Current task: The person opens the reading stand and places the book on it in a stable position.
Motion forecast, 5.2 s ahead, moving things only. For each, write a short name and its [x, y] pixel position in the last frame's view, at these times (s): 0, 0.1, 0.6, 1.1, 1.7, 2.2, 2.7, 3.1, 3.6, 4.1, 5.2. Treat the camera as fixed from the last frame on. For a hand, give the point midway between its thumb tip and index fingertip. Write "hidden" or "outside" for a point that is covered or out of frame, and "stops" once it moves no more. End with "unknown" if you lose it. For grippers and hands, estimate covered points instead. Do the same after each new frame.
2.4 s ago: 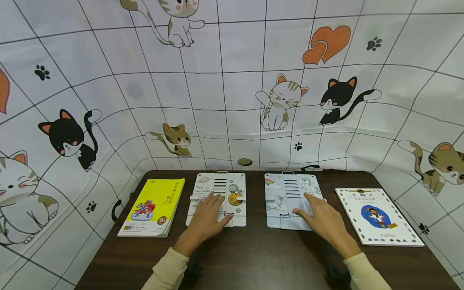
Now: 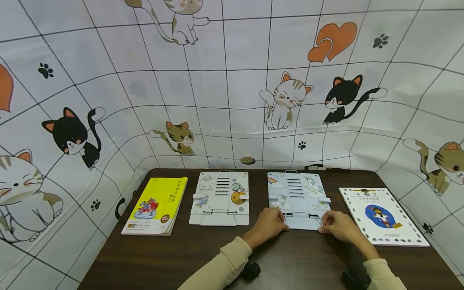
light blue unicorn reading stand: [297, 201] [297, 200] [298, 201] [296, 201] [297, 201] [298, 200] [298, 197] [300, 195] [299, 194] [296, 197] [279, 200]
left hand: [283, 225] [283, 225] [283, 225] [280, 219] [266, 193] [266, 191] [266, 188] [270, 184] [269, 181] [267, 176] [269, 164]
right hand: [318, 226] [317, 226] [317, 226] [320, 224] [323, 190] [321, 192] [323, 189] [325, 187] [323, 183] [322, 195] [282, 214]

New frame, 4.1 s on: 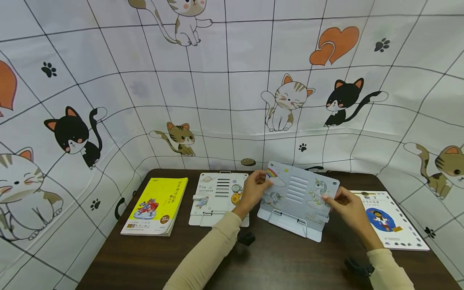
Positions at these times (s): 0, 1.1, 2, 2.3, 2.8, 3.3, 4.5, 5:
light blue unicorn reading stand: [297, 199] [280, 201] [278, 201] [278, 201] [278, 203] [279, 202] [288, 196] [289, 193]
left hand: [267, 178] [270, 165] [262, 174] [270, 194] [277, 200] [277, 203] [266, 186] [262, 172]
right hand: [323, 197] [283, 216] [275, 214] [273, 215] [281, 197] [275, 160] [305, 161] [314, 168]

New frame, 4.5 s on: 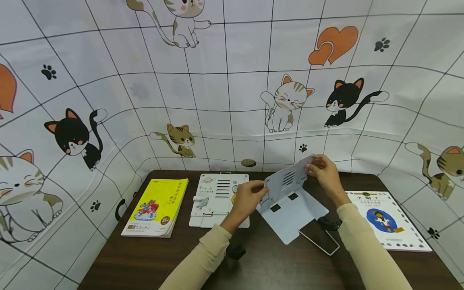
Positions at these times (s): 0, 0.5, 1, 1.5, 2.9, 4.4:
left hand: [266, 187] [262, 173] [262, 172] [261, 173] [262, 170] [260, 177]
right hand: [305, 162] [315, 169] [321, 171] [291, 228] [293, 249] [296, 208]

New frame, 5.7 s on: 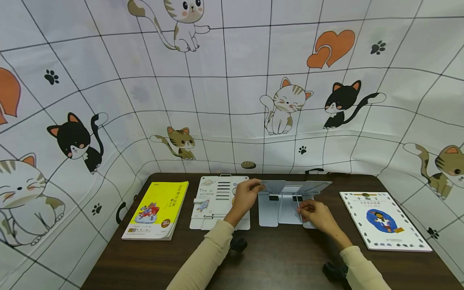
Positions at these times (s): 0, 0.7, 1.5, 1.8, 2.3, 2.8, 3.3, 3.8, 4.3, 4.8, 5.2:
left hand: [263, 186] [260, 186] [262, 192] [267, 199] [287, 212] [305, 219] [303, 213] [279, 179] [275, 168] stops
right hand: [295, 209] [327, 181] [324, 176] [321, 169] [307, 160] [289, 158] [290, 158] [306, 176] [319, 199] [305, 217] [303, 215]

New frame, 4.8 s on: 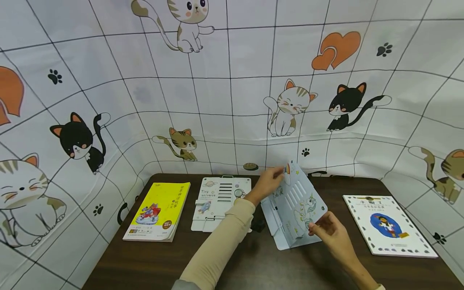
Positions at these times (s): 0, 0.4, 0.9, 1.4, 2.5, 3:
light blue unicorn reading stand: [295, 205] [294, 206] [296, 204] [298, 197] [298, 190] [299, 191]
left hand: [280, 170] [280, 172] [272, 174] [269, 179] stops
right hand: [308, 220] [306, 218] [320, 212] [327, 193] [324, 180] [325, 181]

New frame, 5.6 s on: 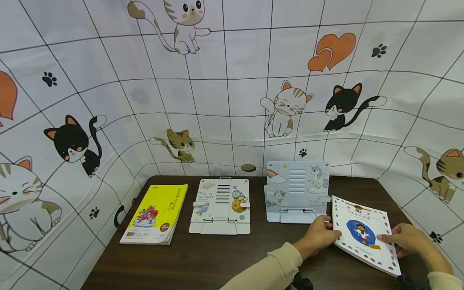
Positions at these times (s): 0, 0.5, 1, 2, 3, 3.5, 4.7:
white book with blue circle picture: [362, 234] [364, 233] [363, 226] [340, 201] [314, 175] [307, 171] [300, 181]
left hand: [334, 227] [336, 235] [331, 231] [313, 199] [288, 175] [282, 171] [274, 179]

